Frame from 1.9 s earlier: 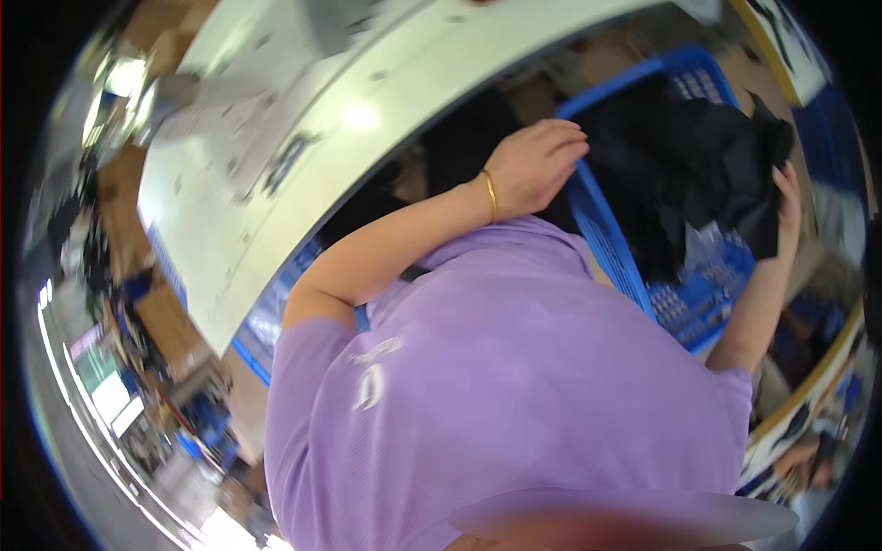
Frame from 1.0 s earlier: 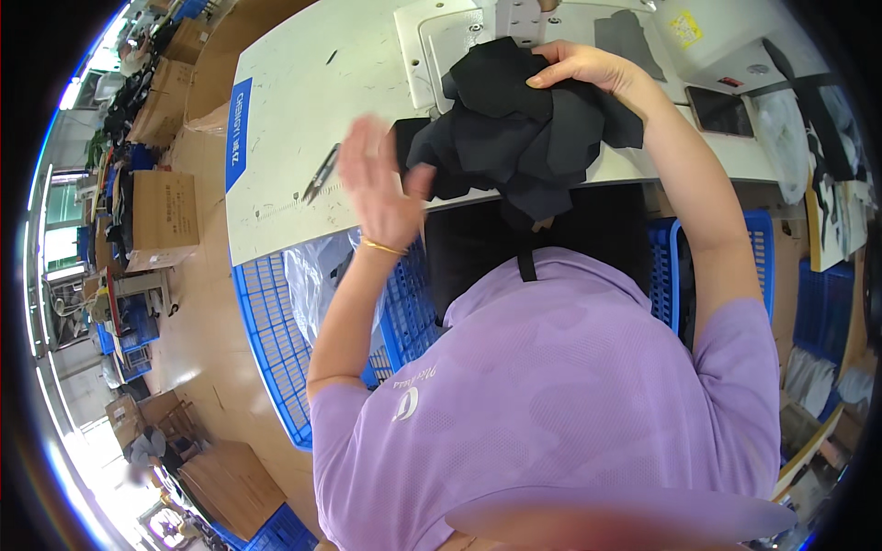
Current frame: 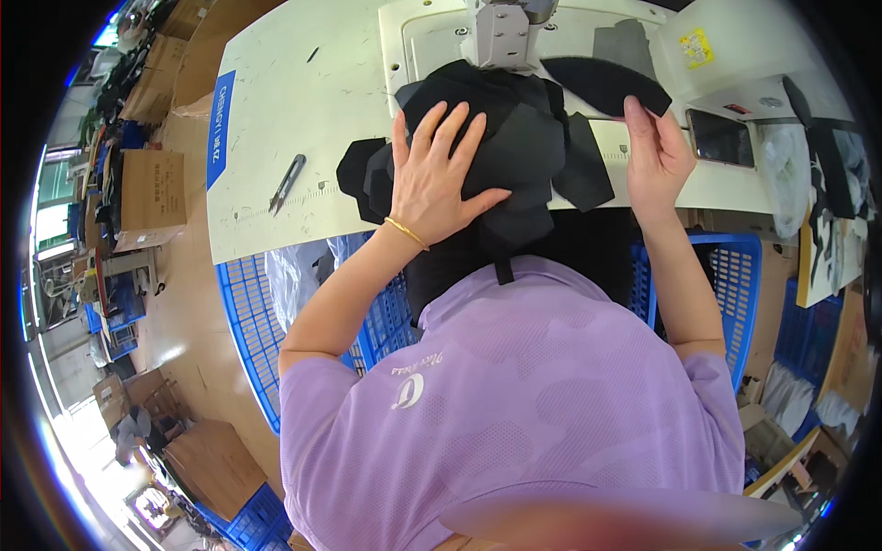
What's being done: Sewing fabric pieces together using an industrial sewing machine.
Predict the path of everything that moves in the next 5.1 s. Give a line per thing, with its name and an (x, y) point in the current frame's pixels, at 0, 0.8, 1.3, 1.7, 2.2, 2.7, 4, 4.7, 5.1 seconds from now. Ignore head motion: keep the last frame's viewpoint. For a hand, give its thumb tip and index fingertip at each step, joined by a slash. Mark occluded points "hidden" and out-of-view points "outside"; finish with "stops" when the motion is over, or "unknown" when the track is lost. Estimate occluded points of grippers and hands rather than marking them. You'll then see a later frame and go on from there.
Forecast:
pile of black fabric pieces: (482, 154) (464, 157) (455, 163) (473, 163) stops
metal thread snips: (288, 183) (288, 183) (288, 183) (287, 183) (340, 171) (575, 199) (679, 39) (627, 50) (618, 57)
black fabric piece: (606, 84) (590, 164) (585, 97) (427, 156) (427, 156) (419, 150) (445, 62) (528, 127) (507, 121)
grey fabric strip: hidden hidden hidden hidden hidden hidden (604, 46) (464, 105) (431, 72)
left hand: (504, 194)/(487, 120) (524, 234)/(523, 149) (500, 211)/(476, 135) (300, 182)/(280, 173) (346, 170)/(333, 171) (405, 156)/(360, 127) (395, 35)/(418, 25) (511, 73)/(525, 45) (504, 51)/(512, 55)
right hand: (611, 128)/(612, 104) (594, 202)/(597, 161) (600, 113)/(592, 102) (564, 118)/(562, 95) (540, 183)/(516, 184) (557, 191)/(542, 215) (644, 34)/(636, 28) (537, 57)/(532, 56) (533, 62)/(534, 65)

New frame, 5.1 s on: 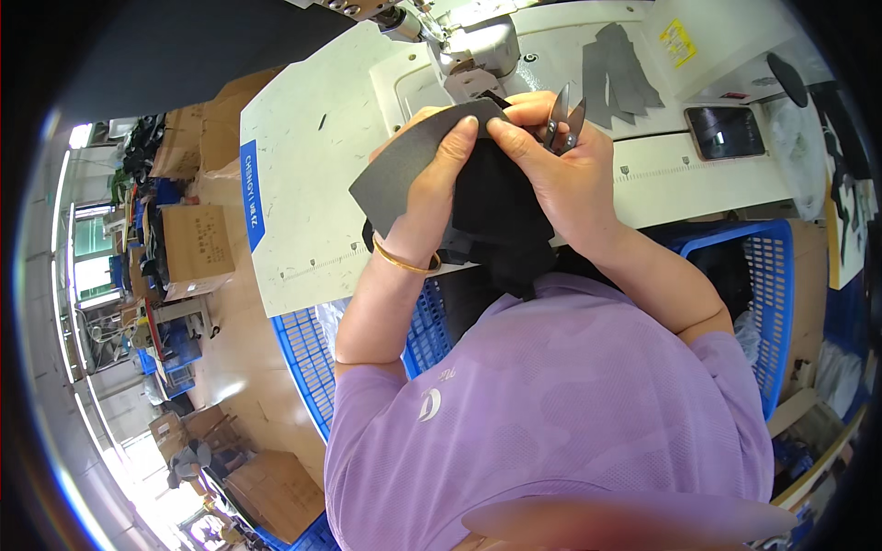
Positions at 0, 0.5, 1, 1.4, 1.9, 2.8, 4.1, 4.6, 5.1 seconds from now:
metal thread snips: (564, 123) (556, 136) (526, 153) (542, 139) (553, 138) (523, 111) (505, 57) (500, 62) (503, 72)
black fabric piece: (493, 186) (494, 191) (480, 194) (476, 196) (477, 195) (454, 156) (426, 119) (414, 111) (411, 92)
grey fabric strip: (413, 158) (424, 165) (374, 157) (387, 165) (388, 157) (377, 111) (365, 59) (360, 47) (344, 45)
left hand: (472, 123)/(485, 120) (464, 128)/(461, 116) (443, 127)/(445, 115) (447, 132)/(447, 122) (448, 126)/(446, 122) (440, 95)/(442, 98) (429, 55)/(432, 49) (425, 56)/(429, 46) (415, 41)/(423, 29)
right hand: (502, 127)/(506, 126) (496, 129)/(505, 129) (477, 146)/(500, 140) (487, 145)/(500, 146) (493, 140)/(506, 143) (480, 116)/(475, 123) (469, 69)/(464, 96) (464, 75)/(454, 91) (467, 87)/(452, 96)

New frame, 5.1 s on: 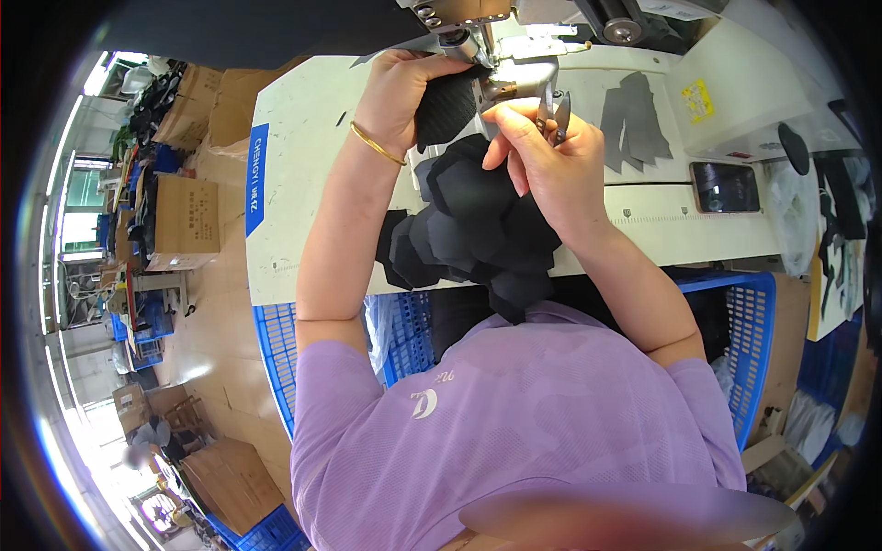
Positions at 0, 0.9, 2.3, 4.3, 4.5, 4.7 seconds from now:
metal thread snips: (553, 114) (560, 146) (552, 198) (548, 157) (540, 161) (537, 161)
black fabric piece: (445, 107) (446, 101) (352, 193) stops
grey fabric strip: (393, 48) (391, 49) (316, 175) (333, 184) stops
left hand: (460, 60)/(470, 50) (451, 48)/(466, 45) (330, 172)/(312, 180) (490, 168)/(498, 148) (486, 183)/(493, 156) (491, 175)/(497, 161)
right hand: (506, 116)/(489, 121) (532, 141)/(509, 159) (534, 199)/(548, 189) (514, 169)/(519, 180) (508, 167)/(515, 182) (506, 167)/(511, 184)

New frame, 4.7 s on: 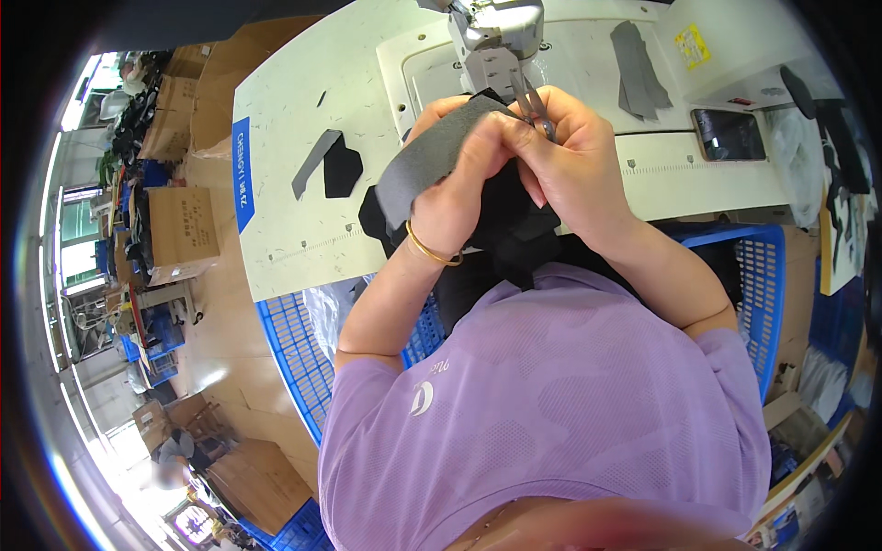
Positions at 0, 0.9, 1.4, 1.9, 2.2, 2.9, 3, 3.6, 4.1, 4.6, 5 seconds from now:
metal thread snips: (533, 107) (551, 130) (564, 131) (560, 138) (559, 132) (528, 48) (528, 45) (511, 42) (517, 38) (530, 48) (526, 50)
black fabric piece: (504, 186) (493, 172) (495, 166) (499, 167) (500, 161) (451, 95) (450, 91) (442, 83) (434, 84) (430, 66) (431, 59)
grey fabric strip: (425, 154) (402, 154) (406, 147) (411, 146) (414, 138) (383, 29) (382, 25) (375, 14) (382, 11) stops
left hand: (485, 127)/(490, 113) (471, 112)/(470, 109) (467, 106)/(472, 106) (471, 106)/(476, 103) (475, 99)/(482, 98) (454, 27)/(453, 23) (455, 25)/(453, 18) (444, 23)/(443, 7) (451, 33)/(454, 15) (446, 21)/(451, 4) (430, 12)/outside
right hand: (501, 116)/(508, 135) (512, 131)/(535, 139) (527, 131)/(533, 130) (523, 136)/(524, 136) (525, 131)/(529, 129) (499, 48)/(495, 81) (500, 45)/(496, 81) (488, 52)/(483, 76) (487, 45)/(484, 81) (499, 56)/(483, 72) (502, 59)/(483, 75)

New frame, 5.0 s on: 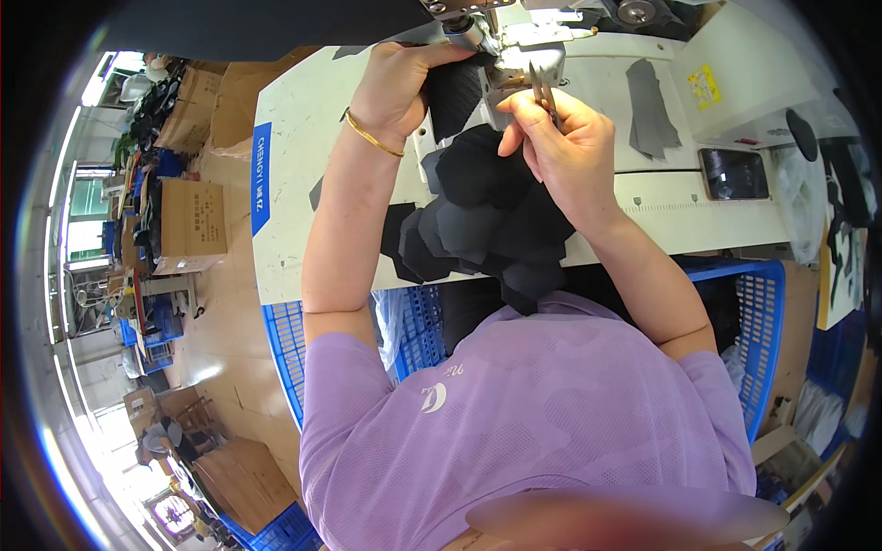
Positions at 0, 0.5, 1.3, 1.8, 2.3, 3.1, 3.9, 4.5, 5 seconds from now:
metal thread snips: (543, 94) (543, 110) (520, 153) (500, 155) (550, 210) (575, 187) (639, 70) (578, 134) (568, 148)
black fabric piece: (453, 96) (451, 100) (441, 172) (383, 171) (334, 147) stops
grey fabric strip: (407, 36) (407, 38) (366, 131) (336, 131) (332, 118) stops
black fabric piece: hidden hidden hidden hidden hidden (436, 154) (493, 186) (522, 201) (517, 208)
grey fabric strip: hidden hidden hidden hidden hidden hidden (637, 116) (485, 174) (453, 163)
left hand: (455, 46)/(462, 31) (463, 51)/(465, 27) (428, 113)/(416, 102) (375, 124)/(372, 120) (369, 156)/(343, 145) (439, 157)/(434, 148) (500, 179)/(499, 170) (501, 149)/(501, 134) (501, 140)/(498, 142)
right hand: (520, 102)/(501, 115) (521, 116)/(506, 130) (511, 164)/(534, 146) (497, 169)/(521, 158) (535, 209)/(559, 206) (550, 176)/(563, 169) (639, 77)/(639, 67) (532, 143)/(541, 148) (519, 155)/(535, 161)

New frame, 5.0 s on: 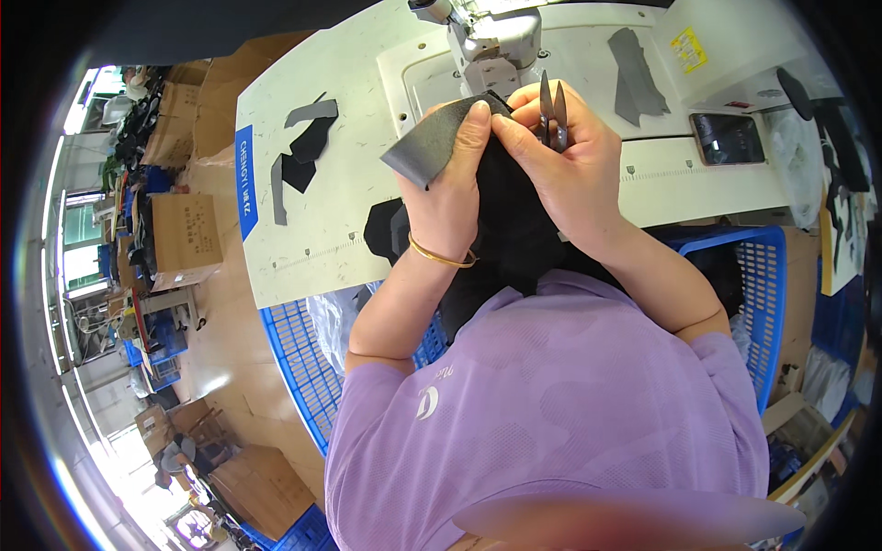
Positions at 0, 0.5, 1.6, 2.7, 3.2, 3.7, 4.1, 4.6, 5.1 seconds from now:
metal thread snips: (553, 113) (568, 115) (553, 118) (535, 49) (519, 39) (520, 45) (524, 56) (509, 65) (508, 77)
black fabric piece: (504, 179) (499, 178) (485, 167) (453, 107) (446, 95) (436, 101) (424, 82) (418, 71) (419, 69)
grey fabric strip: (433, 138) (425, 134) (416, 107) (394, 32) (383, 33) (382, 27) (382, 18) stops
left hand: (481, 110)/(479, 114) (476, 105)/(462, 96) (472, 91)/(456, 76) (457, 37)/(454, 33) (445, 29)/(444, 28) (449, 45)/(454, 37) (443, 34)/(447, 20) (433, 20)/(438, 10) (436, 22)/outside
right hand: (501, 124)/(519, 129) (511, 125)/(526, 131) (511, 119)/(520, 120) (494, 57)/(493, 78) (490, 57)/(491, 89) (489, 53)/(488, 95) (493, 69)/(478, 82) (482, 80)/(470, 95) (484, 95)/(475, 111)

